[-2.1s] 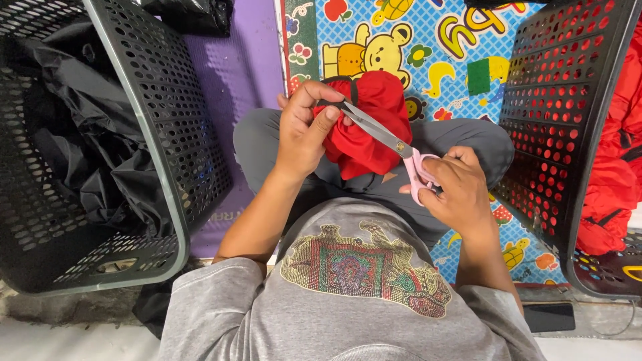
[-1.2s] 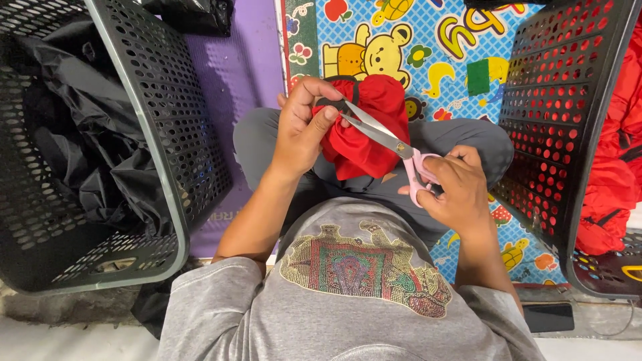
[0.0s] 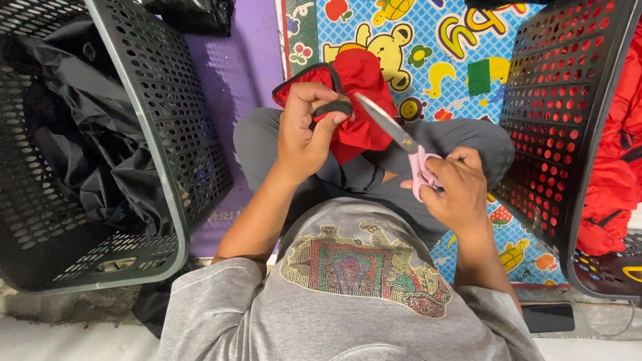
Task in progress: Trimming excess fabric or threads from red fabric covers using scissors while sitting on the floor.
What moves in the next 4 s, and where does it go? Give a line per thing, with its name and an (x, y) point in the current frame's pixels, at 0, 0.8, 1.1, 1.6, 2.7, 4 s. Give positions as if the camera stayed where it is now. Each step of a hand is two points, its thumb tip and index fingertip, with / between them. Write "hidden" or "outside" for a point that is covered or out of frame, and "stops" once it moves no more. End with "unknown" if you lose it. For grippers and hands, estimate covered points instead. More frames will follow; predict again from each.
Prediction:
red fabric cover with black trim: (346, 102) (348, 103) (350, 103) (348, 101) (364, 106) (370, 125)

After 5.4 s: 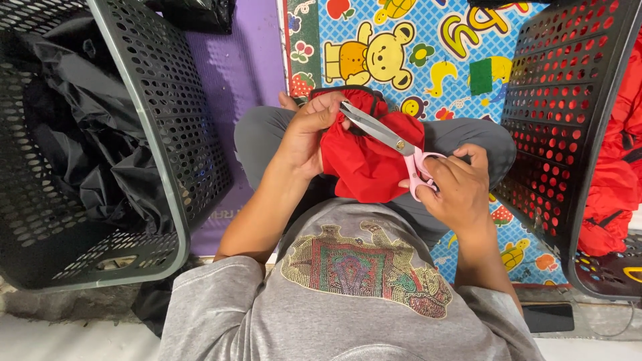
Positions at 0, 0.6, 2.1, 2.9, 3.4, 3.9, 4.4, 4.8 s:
pink-handled scissors: (400, 145) (406, 145) (399, 150) (409, 148) (410, 143) (425, 140) (408, 141) (404, 139)
red fabric cover with black trim: (369, 148) (368, 151) (357, 137) (353, 117) (350, 117) (349, 115) stops
left hand: (334, 100)/(344, 99) (335, 103)/(346, 101) (342, 112)/(345, 106) (353, 131)/(347, 111) (350, 130)/(343, 112) (349, 128)/(341, 115) (347, 133)/(337, 121) (347, 135)/(336, 121)
right hand: (420, 177)/(429, 165) (419, 177)/(425, 160) (419, 185)/(420, 172) (431, 184)/(434, 163) (434, 169)/(439, 159) (437, 177)/(449, 160) (431, 176)/(433, 150) (424, 168)/(438, 156)

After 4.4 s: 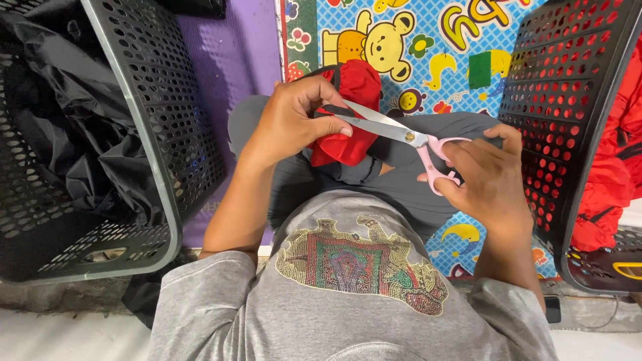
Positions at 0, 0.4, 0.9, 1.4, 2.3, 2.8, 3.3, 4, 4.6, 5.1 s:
pink-handled scissors: (410, 136) (407, 135) (408, 132) (408, 135) (431, 124) (454, 98) (443, 64) (436, 43) (430, 36) (403, 43)
red fabric cover with black trim: (347, 110) (346, 111) (346, 111) (345, 111) (345, 108) (345, 105) (351, 88) (341, 95) (353, 98) (361, 107)
left hand: (348, 127)/(339, 115) (348, 129)/(338, 115) (347, 129)/(338, 115) (347, 129)/(338, 115) (347, 126)/(336, 113) (317, 88)/(335, 83) (335, 90)/(335, 77) (289, 62)/(298, 74) (337, 92)/(322, 67) (333, 83)/(333, 69)
right hand: (433, 173)/(436, 146) (426, 165)/(441, 153) (432, 162)/(441, 150) (433, 167)/(440, 149) (432, 163)/(455, 148) (438, 150)/(455, 132) (431, 118)/(439, 102) (420, 72)/(434, 74) (410, 87)/(422, 69) (368, 103)/(389, 80)

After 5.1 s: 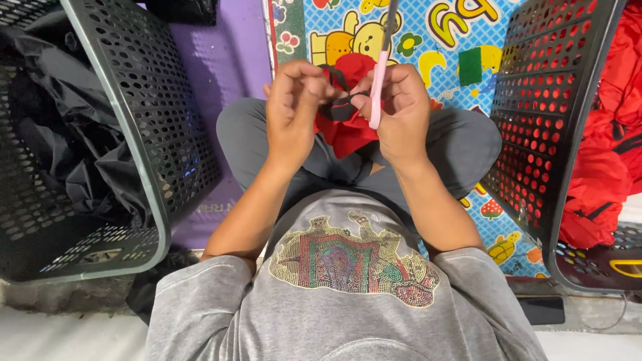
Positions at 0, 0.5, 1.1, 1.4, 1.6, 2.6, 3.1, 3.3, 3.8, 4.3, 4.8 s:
pink-handled scissors: (386, 42) (381, 52) (373, 47) (375, 40) (387, 39) (357, 47) (418, 60) (399, 100) (393, 121) stops
red fabric cover with black trim: (347, 106) (342, 94) (335, 93) (342, 109) (338, 103) (334, 115) (329, 107) (327, 100) stops
left hand: (318, 84)/(318, 71) (341, 108)/(337, 102) (336, 98)/(331, 80) (334, 100)/(328, 67) (319, 90)/(322, 73) (331, 92)/(331, 79) (311, 80)/(307, 67) (316, 88)/(306, 63) (324, 92)/(315, 70) stops
right hand: (356, 102)/(375, 79) (356, 111)/(376, 85) (340, 114)/(366, 87) (347, 100)/(359, 76) (360, 100)/(374, 78) (354, 95)/(366, 82) (379, 116)/(415, 88) (393, 153)/(416, 128) (404, 161)/(416, 141) stops

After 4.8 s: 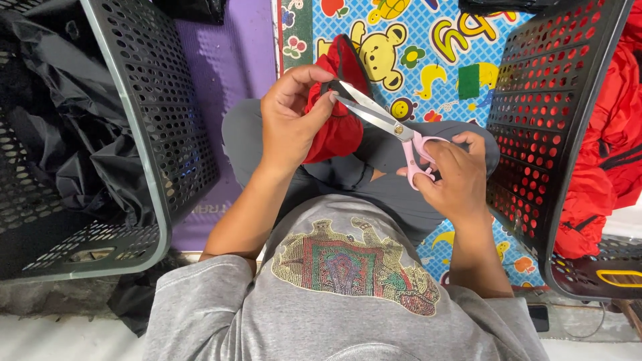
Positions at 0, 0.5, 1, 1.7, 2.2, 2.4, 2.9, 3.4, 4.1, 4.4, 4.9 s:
pink-handled scissors: (398, 129) (400, 126) (400, 126) (393, 127) (413, 123) (422, 118) (388, 137) (413, 122) (442, 94) (441, 46) (424, 60)
left hand: (334, 100)/(330, 79) (335, 101)/(328, 80) (336, 100)/(330, 79) (334, 105)/(333, 81) (337, 102)/(332, 81) (336, 101)/(330, 79) (334, 104)/(327, 87) (334, 102)/(328, 83) (335, 97)/(331, 81) (317, 88)/(319, 81) (311, 90)/(320, 75)
right hand: (407, 168)/(422, 150) (410, 161)/(423, 150) (416, 159)/(422, 150) (402, 162)/(416, 147) (422, 161)/(426, 151) (409, 166)/(434, 146) (410, 183)/(410, 156) (407, 168)/(417, 154) (432, 143)/(447, 129) (436, 77)/(444, 70) (420, 90)/(435, 75)

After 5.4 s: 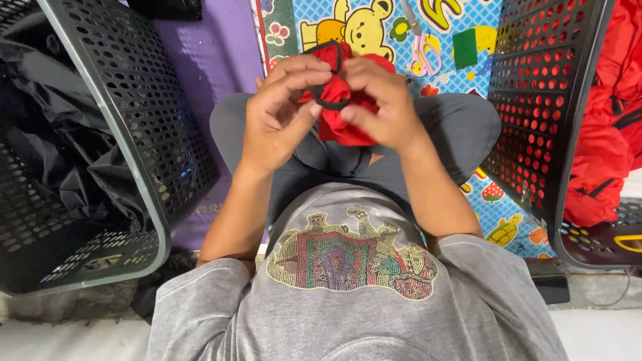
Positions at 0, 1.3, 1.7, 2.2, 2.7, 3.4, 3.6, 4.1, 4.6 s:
red fabric cover with black trim: (343, 96) (353, 117) (353, 113) (364, 87) (362, 102) (376, 105) (376, 104) (376, 107) (362, 97)
left hand: (322, 106)/(327, 81) (242, 85)/(251, 93) (250, 79)/(254, 95) (348, 127)/(348, 110) (333, 105)/(341, 89) (376, 122)/(379, 112) (369, 121)/(374, 115) (366, 125)/(372, 121) (361, 121)/(367, 115)
right hand: (338, 116)/(343, 97) (463, 103)/(476, 102) (456, 115)/(453, 109) (424, 109)/(429, 106) (424, 110)/(428, 106) (420, 118)/(429, 111) (420, 112)/(422, 107) (415, 93)/(424, 99) (380, 117)/(384, 113)

